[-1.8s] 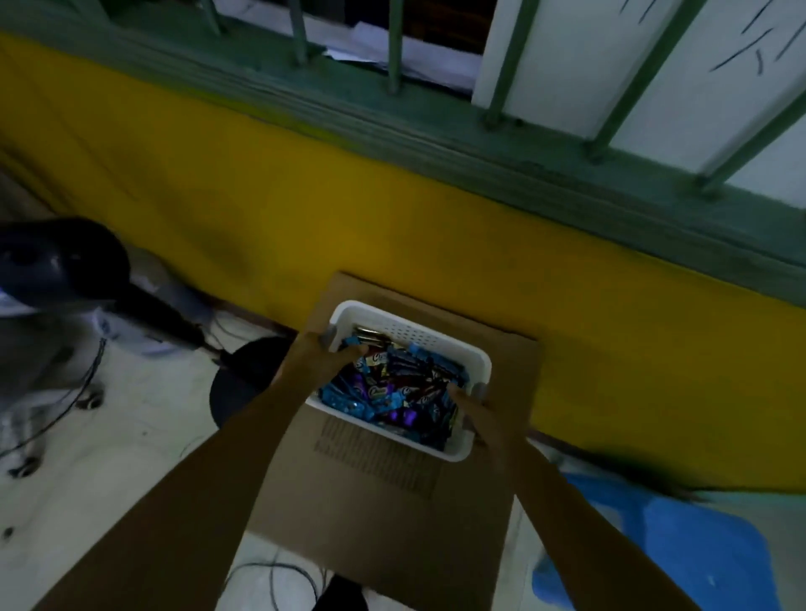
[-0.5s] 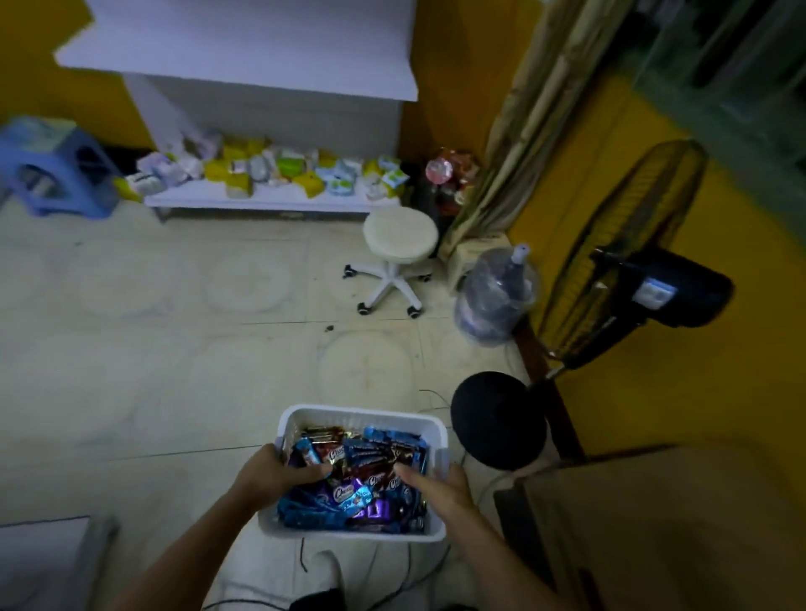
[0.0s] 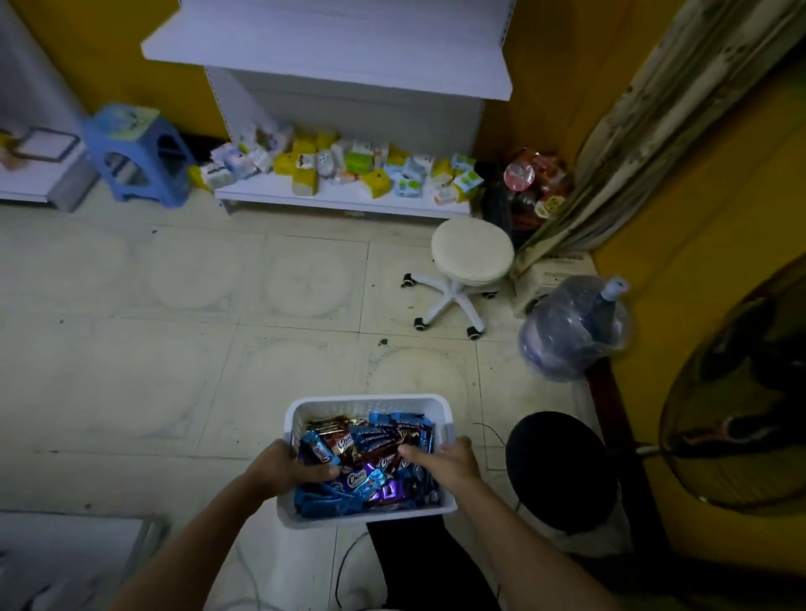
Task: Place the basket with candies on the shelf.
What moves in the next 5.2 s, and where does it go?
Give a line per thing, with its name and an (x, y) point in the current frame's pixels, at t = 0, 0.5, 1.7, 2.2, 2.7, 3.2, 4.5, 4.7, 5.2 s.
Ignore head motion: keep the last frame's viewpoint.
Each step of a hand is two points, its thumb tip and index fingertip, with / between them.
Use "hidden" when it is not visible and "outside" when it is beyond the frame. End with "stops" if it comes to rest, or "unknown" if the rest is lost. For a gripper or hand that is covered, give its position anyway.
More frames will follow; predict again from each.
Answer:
white perforated plastic basket: (366, 460) (358, 294) (331, 150) (397, 50) (436, 32) (442, 33) (449, 45) stops
pile of assorted wrapped candies: (365, 466) (359, 296) (326, 152) (394, 52) (434, 35) (441, 36) (447, 37) stops
left hand: (337, 481)/(327, 461) (335, 281)/(317, 299) (318, 128)/(300, 138) (383, 34)/(369, 43) (423, 22)/(407, 34) (428, 26)/(417, 34) (427, 28)/(412, 29) stops
right hand: (396, 445)/(447, 439) (381, 276)/(415, 289) (355, 147)/(371, 175) (421, 39)/(431, 58) (467, 25)/(472, 33) (466, 25)/(474, 32) stops

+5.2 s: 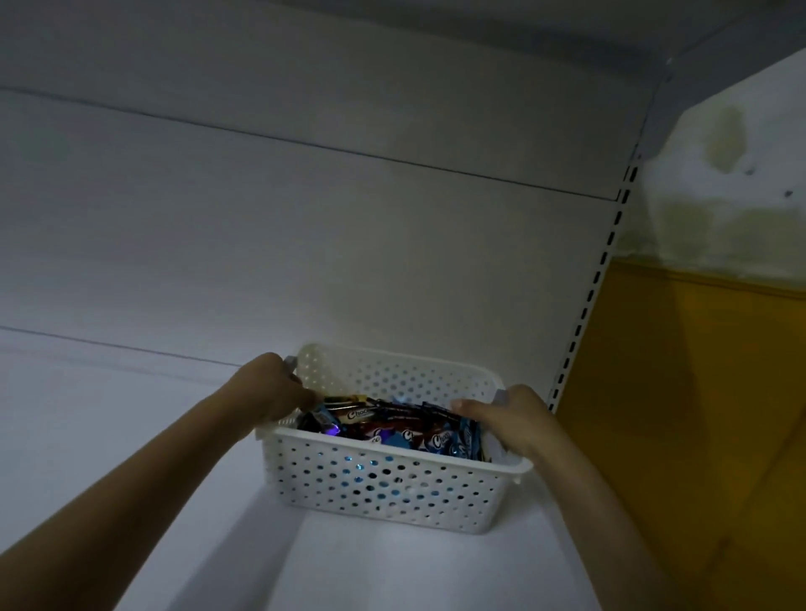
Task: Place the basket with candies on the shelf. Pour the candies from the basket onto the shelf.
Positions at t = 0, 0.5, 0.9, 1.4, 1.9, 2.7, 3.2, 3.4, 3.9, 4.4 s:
white perforated plastic basket: (392, 440) (413, 422) (412, 425) (366, 421) (321, 425) (255, 390) (289, 401) (240, 375) (236, 361) (197, 359)
pile of assorted wrapped candies: (393, 427) (418, 426) (415, 430) (369, 430) (287, 446) (216, 428) (197, 431) (190, 426) (185, 429) (164, 428)
left hand: (319, 394)/(298, 386) (369, 371)/(339, 361) (366, 384)/(347, 356) (285, 447)/(304, 365) (238, 553)/(240, 391) (245, 543)/(301, 480) outside/(276, 461) (212, 572)/(288, 452) (206, 578)/(279, 490) (208, 562)/(269, 500)
right hand: (449, 400)/(484, 418) (480, 394)/(501, 427) (497, 395)/(488, 415) (419, 427)/(484, 442) (281, 427)/(426, 446) (195, 422)/(325, 393) (226, 424)/(373, 413) (193, 436)/(277, 366) (172, 432)/(292, 391) (144, 437)/(244, 372)

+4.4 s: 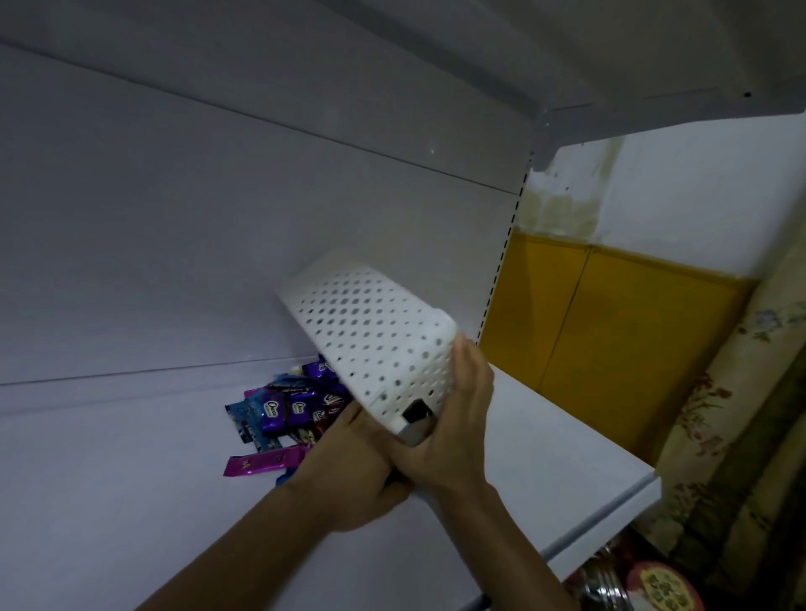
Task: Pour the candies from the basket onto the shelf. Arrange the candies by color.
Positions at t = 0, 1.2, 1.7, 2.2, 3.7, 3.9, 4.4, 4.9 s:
white perforated plastic basket: (373, 340) (403, 325) (494, 339) (488, 374) (502, 376) stops
pile of assorted wrapped candies: (305, 416) (327, 410) (327, 410) (327, 410) (351, 427) (355, 428) (355, 429) (348, 418)
left hand: (418, 475)/(442, 421) (390, 473)/(407, 429) (395, 460)/(419, 417) (400, 451)/(416, 416) (366, 410)/(310, 348) (393, 462)/(357, 370) (340, 382)/(350, 339) (339, 337)/(338, 333)
right hand: (373, 405)/(455, 334) (405, 381)/(481, 303) (549, 341)/(556, 359) (566, 365)/(548, 374) (391, 372)/(382, 365) (396, 363)/(385, 362) (389, 363)/(392, 355) (378, 363)/(370, 362)

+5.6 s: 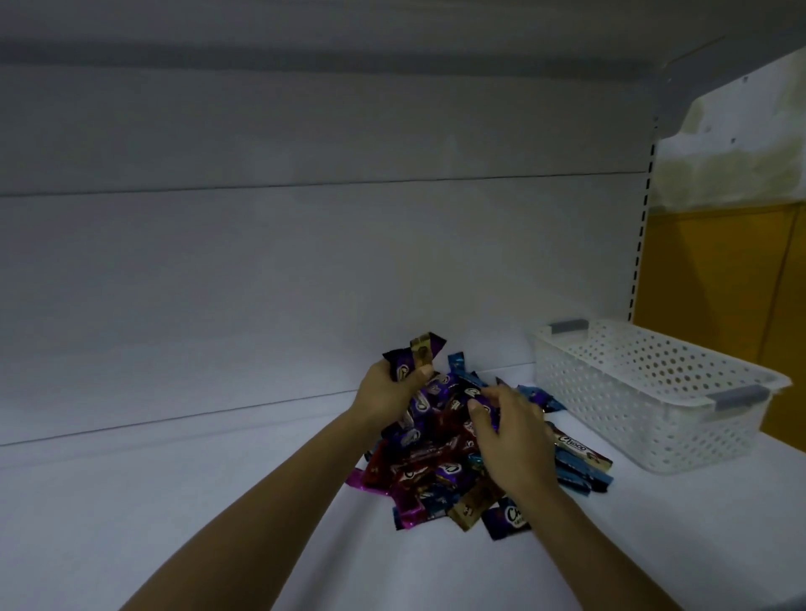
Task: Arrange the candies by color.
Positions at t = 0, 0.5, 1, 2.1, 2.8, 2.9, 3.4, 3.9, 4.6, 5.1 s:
pile of assorted wrapped candies: (456, 447) (463, 453) (477, 461) (457, 436) stops
bunch of mixed wrapped candies: hidden hidden hidden (399, 367) (403, 386) (402, 385) (383, 384) (245, 401) outside outside
pink wrapped candy: hidden hidden hidden hidden hidden hidden hidden (231, 436) outside outside
pink wrapped candy: hidden hidden hidden hidden hidden hidden hidden (280, 396) (103, 450) (134, 507)
purple wrapped candy: hidden hidden hidden hidden (428, 371) (426, 370) (406, 363) (257, 364) outside outside
purple wrapped candy: hidden hidden hidden hidden hidden hidden hidden (222, 367) outside outside
left hand: (429, 367)/(423, 367) (465, 444)/(441, 355) (482, 420)/(493, 377) (413, 368)/(413, 356) (419, 380)/(418, 371) (416, 383)/(418, 372) (394, 374)/(394, 364) (253, 382)/(251, 371) outside outside
right hand: (472, 399)/(479, 390) (500, 395)/(491, 388) (507, 386)/(498, 389) (419, 345)/(431, 350) (465, 367)/(470, 361) (454, 358)/(469, 344) (459, 355)/(461, 345) (294, 396)/(286, 406) (137, 430)/(129, 438) (109, 492)/(172, 486)

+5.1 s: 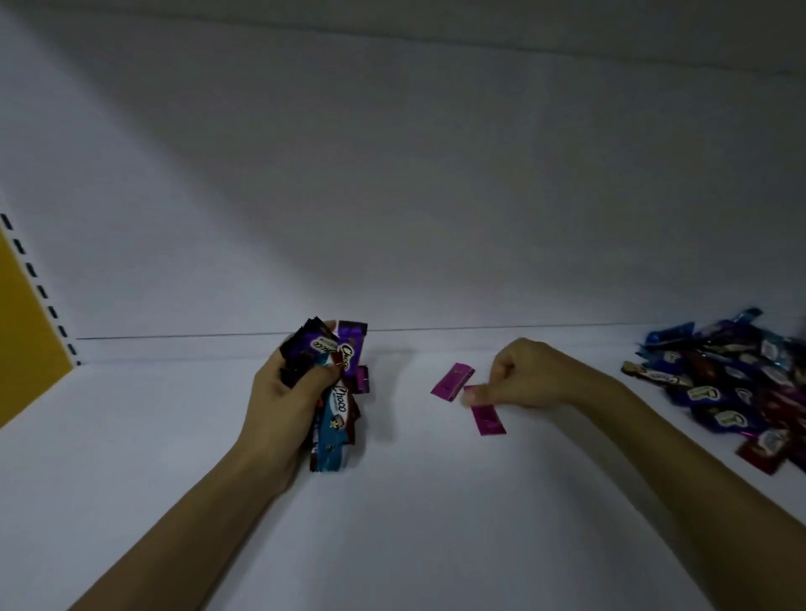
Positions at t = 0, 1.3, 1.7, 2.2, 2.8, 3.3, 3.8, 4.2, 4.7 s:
bunch of mixed wrapped candies: (327, 384) (350, 387) (248, 353) (250, 397) (192, 388) (228, 403) (229, 411) (224, 412) (220, 403)
pink wrapped candy: (452, 382) (452, 382) (452, 382) (462, 358) (469, 371) stops
pink wrapped candy: (485, 413) hidden hidden hidden (476, 363) stops
purple wrapped candy: hidden (437, 351) (313, 360) (276, 380) stops
purple wrapped candy: (350, 346) (377, 350) (262, 316) (271, 361) (308, 336) (290, 376) stops
purple wrapped candy: hidden hidden hidden hidden hidden hidden hidden (284, 350) (311, 375)
purple wrapped candy: (317, 343) (341, 344) (228, 314) (235, 352) (187, 349) (236, 356) (248, 364) (250, 352) (245, 352)
pink wrapped candy: (360, 379) (384, 385) (284, 349) (279, 396) (225, 384) (261, 403) (266, 410) (260, 406) (256, 397)
left hand: (335, 363)/(333, 333) (360, 368)/(361, 338) (260, 335)/(257, 308) (262, 377)/(265, 341) (214, 367)/(216, 326) (245, 386)/(252, 369) (252, 392)/(264, 382) (248, 391)/(259, 370) (243, 385)/(256, 353)
right hand: (458, 395)/(498, 397) (463, 340)/(457, 342) (344, 342)/(339, 346) (450, 370)/(459, 358) (328, 320)/(328, 323) (299, 341)/(302, 329) (268, 370)/(252, 365) (277, 361)/(279, 355) (307, 371)/(298, 357)

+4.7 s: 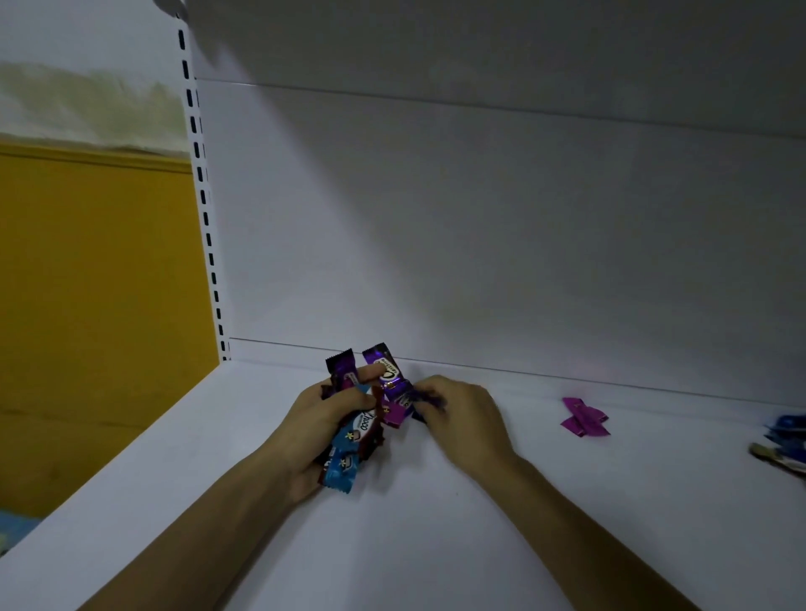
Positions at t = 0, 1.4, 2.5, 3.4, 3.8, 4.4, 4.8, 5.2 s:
bunch of mixed wrapped candies: (356, 413) (352, 423) (396, 448) (366, 415) (360, 418) (360, 414) (360, 411) (366, 418)
purple wrapped candy: (422, 401) hidden (440, 400) stops
purple wrapped candy: (385, 370) (431, 402) (427, 422) stops
pink wrapped candy: (394, 413) (385, 401) (580, 398) (589, 416) (589, 416) (589, 416) (589, 416) hidden
blue and white wrapped candy: hidden hidden hidden (399, 410) (472, 395) (554, 461) stops
shiny blue wrapped candy: hidden hidden (385, 496) (366, 455) (348, 485) (348, 489) (388, 468) (507, 436)
left hand: (377, 400)/(390, 373) (366, 390)/(369, 353) (407, 416)/(416, 373) (383, 400)/(379, 361) (377, 404)/(373, 362) (378, 404)/(374, 361) (378, 404)/(376, 365) (384, 409)/(380, 365)
right hand: (419, 397)/(411, 383) (425, 394)/(439, 393) (592, 392)/(584, 389) (384, 410)/(393, 398) (458, 386)/(466, 380) (400, 466)/(380, 456) (419, 437)/(406, 438) (506, 413)/(530, 445)

